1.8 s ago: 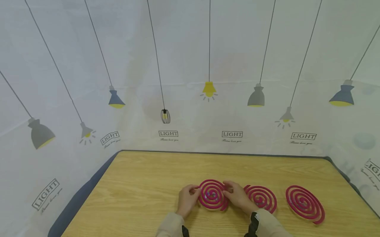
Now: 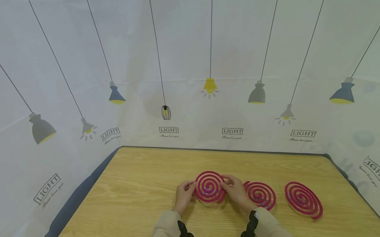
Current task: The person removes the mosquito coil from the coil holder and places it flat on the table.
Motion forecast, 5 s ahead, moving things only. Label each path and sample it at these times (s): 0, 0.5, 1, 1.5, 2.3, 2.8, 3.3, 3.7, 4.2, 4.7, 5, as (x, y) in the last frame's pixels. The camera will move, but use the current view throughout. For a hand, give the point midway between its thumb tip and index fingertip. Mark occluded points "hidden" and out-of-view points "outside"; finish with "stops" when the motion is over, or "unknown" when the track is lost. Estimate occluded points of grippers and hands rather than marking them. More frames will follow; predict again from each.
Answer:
pink spiral mosquito coil: (210, 186) (209, 179) (208, 168) (204, 169) (204, 173) stops
left hand: (197, 179) (195, 171) (194, 164) (192, 166) (192, 171) (192, 172) (193, 174) (192, 173) (195, 169) (206, 167) (221, 171)
right hand: (220, 176) (221, 170) (220, 161) (216, 163) (216, 169) (216, 171) (216, 171) (216, 170) (217, 167) (226, 161) (234, 162)

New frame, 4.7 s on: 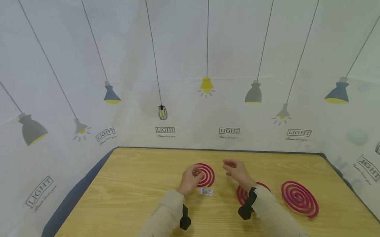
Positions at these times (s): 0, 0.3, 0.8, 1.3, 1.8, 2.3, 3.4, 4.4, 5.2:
pink spiral mosquito coil: (252, 196) (252, 196) (252, 196) (252, 196) (255, 196) (253, 196) (239, 193) (230, 192) (231, 191)
small metal coil holder: hidden hidden (257, 200) (257, 200) (257, 200) (255, 200) (242, 196) (232, 196) (233, 196)
left hand: (203, 167) (218, 171) (237, 184) (237, 187) (237, 188) (237, 189) (224, 187) (216, 187) (215, 185)
right hand: (223, 161) (231, 162) (249, 167) (258, 177) (261, 184) (260, 186) (247, 183) (239, 182) (241, 182)

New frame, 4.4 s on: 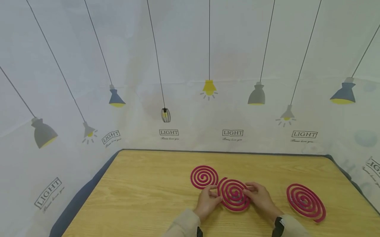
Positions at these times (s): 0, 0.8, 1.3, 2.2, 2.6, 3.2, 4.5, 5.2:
pink spiral mosquito coil: (234, 194) (234, 193) (234, 192) (235, 185) (233, 182) (232, 177) stops
left hand: (219, 189) (219, 188) (219, 186) (220, 179) (219, 176) (217, 173) stops
right hand: (243, 184) (245, 184) (246, 183) (248, 179) (247, 176) (245, 172) (242, 170) (244, 173)

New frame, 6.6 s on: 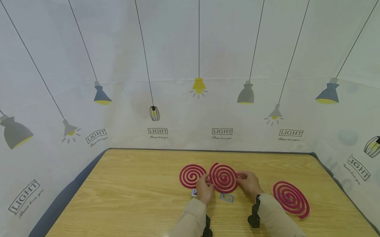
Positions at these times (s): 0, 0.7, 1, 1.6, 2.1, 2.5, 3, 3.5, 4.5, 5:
left hand: (211, 176) (211, 177) (211, 178) (211, 178) (211, 179) (211, 179) (211, 180) (214, 178) (231, 181) (245, 188)
right hand: (235, 174) (235, 175) (235, 175) (235, 175) (235, 175) (235, 175) (235, 175) (235, 175) (248, 177) (263, 176)

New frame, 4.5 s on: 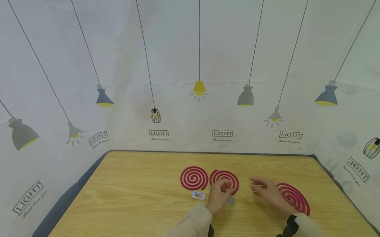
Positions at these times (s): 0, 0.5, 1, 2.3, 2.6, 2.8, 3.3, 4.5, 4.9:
pink spiral mosquito coil: (293, 199) (293, 199) (293, 199) hidden (289, 202) (286, 202) (279, 201) (264, 200) (259, 200)
small metal coil holder: hidden hidden hidden hidden (287, 203) (285, 204) (277, 203) (262, 201) (258, 202)
left hand: (231, 183) (245, 189) (258, 197) (267, 199) (265, 200) (263, 198) (258, 197) (246, 192) (243, 190)
right hand: (248, 178) (263, 177) (279, 179) unknown

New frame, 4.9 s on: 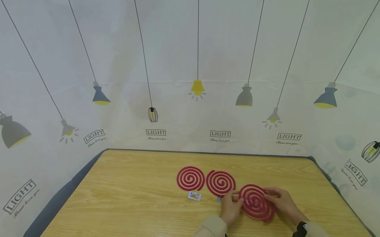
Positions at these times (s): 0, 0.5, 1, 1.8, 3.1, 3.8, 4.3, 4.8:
pink spiral mosquito coil: (256, 202) (254, 202) (254, 202) (255, 198) (249, 185) (248, 180) stops
left hand: (240, 191) (238, 192) (238, 192) (239, 188) (233, 179) (233, 177) (233, 177) (236, 179)
right hand: (261, 188) (260, 189) (261, 189) (263, 186) (259, 177) (257, 172) (258, 173) (259, 175)

